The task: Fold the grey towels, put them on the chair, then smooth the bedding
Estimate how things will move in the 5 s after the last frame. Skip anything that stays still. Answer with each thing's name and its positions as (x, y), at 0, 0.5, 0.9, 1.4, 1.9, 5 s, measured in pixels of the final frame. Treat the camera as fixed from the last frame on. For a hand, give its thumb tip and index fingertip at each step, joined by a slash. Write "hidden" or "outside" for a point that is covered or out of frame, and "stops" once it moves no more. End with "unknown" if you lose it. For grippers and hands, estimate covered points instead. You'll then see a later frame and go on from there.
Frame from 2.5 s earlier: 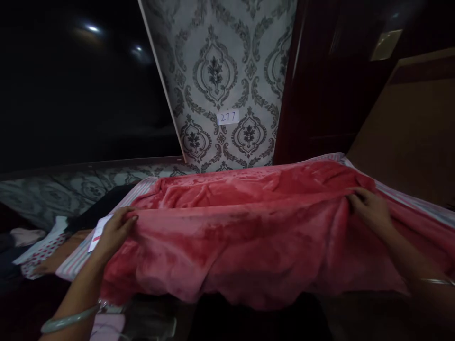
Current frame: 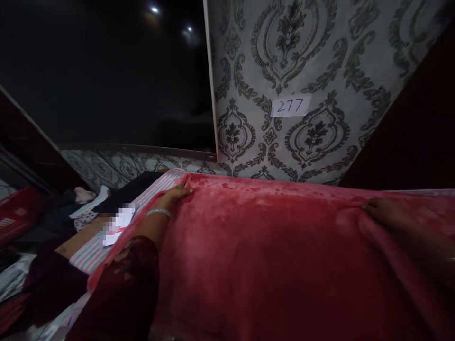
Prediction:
pink fleece blanket: (299, 256) (304, 243) (303, 244) (310, 249) (310, 247) hidden
right hand: (364, 198)/(363, 205) (344, 177)/(343, 179) (305, 255)/(290, 244) (302, 293)/(286, 279) (307, 297)/(294, 285) unknown

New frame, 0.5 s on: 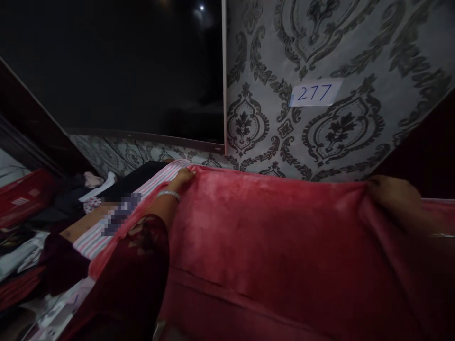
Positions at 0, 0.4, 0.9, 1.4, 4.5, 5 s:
pink fleece blanket: (313, 246) (313, 249) (322, 255) (322, 254) hidden (312, 274)
left hand: (195, 173)/(192, 173) (180, 200)/(176, 197) (155, 237)/(149, 239) (147, 242)/(144, 245) unknown
right hand: (367, 179)/(366, 181) (318, 263)/(301, 249) (311, 304)/(293, 286) (316, 310)/(301, 293) unknown

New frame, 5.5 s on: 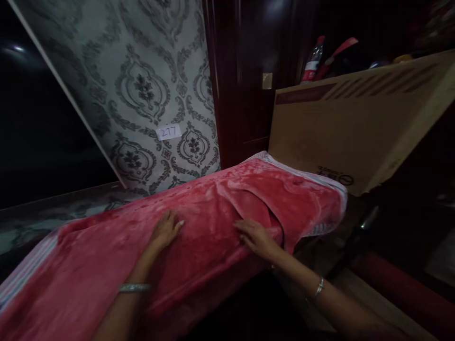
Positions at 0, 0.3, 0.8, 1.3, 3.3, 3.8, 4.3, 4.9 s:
pink fleece blanket: (192, 227) (192, 222) (200, 215) (203, 212) (165, 238) (177, 234) stops
left hand: (181, 222)/(177, 213) (191, 225)/(187, 214) (188, 225)/(186, 214) (187, 226)/(184, 215) (219, 180)/(215, 184) (239, 191)/(240, 190) (252, 211)/(256, 210) (254, 210)/(258, 204)
right hand: (243, 235)/(232, 227) (295, 199)/(294, 190) (296, 177)/(296, 178) (294, 169)/(299, 161) (279, 263)/(280, 258) (294, 263)/(295, 265) (271, 214)/(270, 201) (264, 214)/(260, 198)

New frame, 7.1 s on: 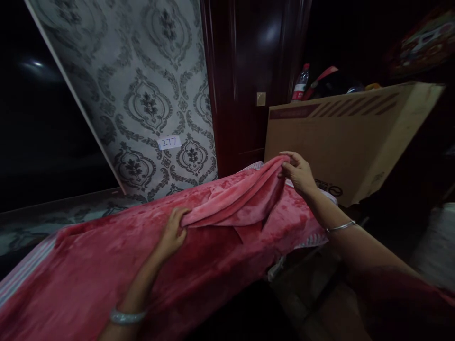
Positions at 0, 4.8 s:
pink fleece blanket: (178, 237) (193, 197)
right hand: (280, 164)/(280, 155) (302, 141)/(301, 137)

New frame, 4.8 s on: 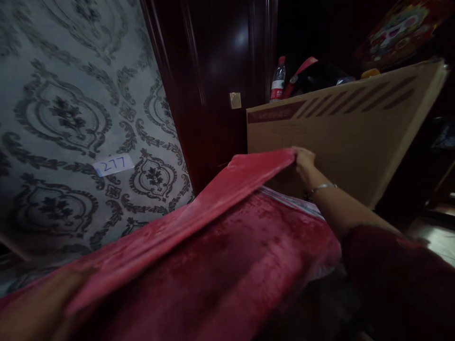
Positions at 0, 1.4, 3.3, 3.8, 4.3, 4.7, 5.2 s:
pink fleece blanket: (149, 246) (173, 272) (206, 247) (196, 253) (176, 272) (152, 293) (137, 311)
right hand: (290, 151)/(288, 147) (287, 194)/(282, 189) (260, 184)/(263, 184) (287, 198)/(285, 195) (313, 207)/(312, 208) (290, 221)/(286, 216) (281, 265)/(271, 255)

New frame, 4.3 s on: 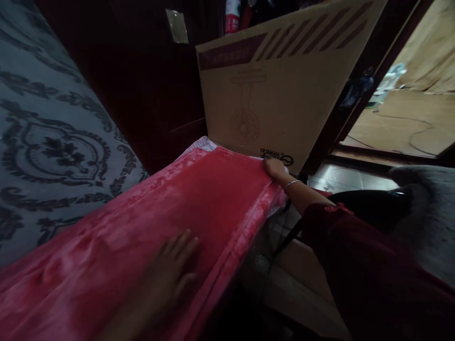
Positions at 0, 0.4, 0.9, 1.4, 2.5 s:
pink fleece blanket: (132, 265) (99, 304) (77, 335) (89, 317) outside
left hand: (191, 268)/(196, 239) (196, 290)/(202, 268) (192, 285)/(200, 281) (194, 291)/(203, 285) unknown
right hand: (267, 164)/(266, 165) (250, 179)/(246, 176) (244, 219)/(235, 214) (245, 213)/(238, 214) outside

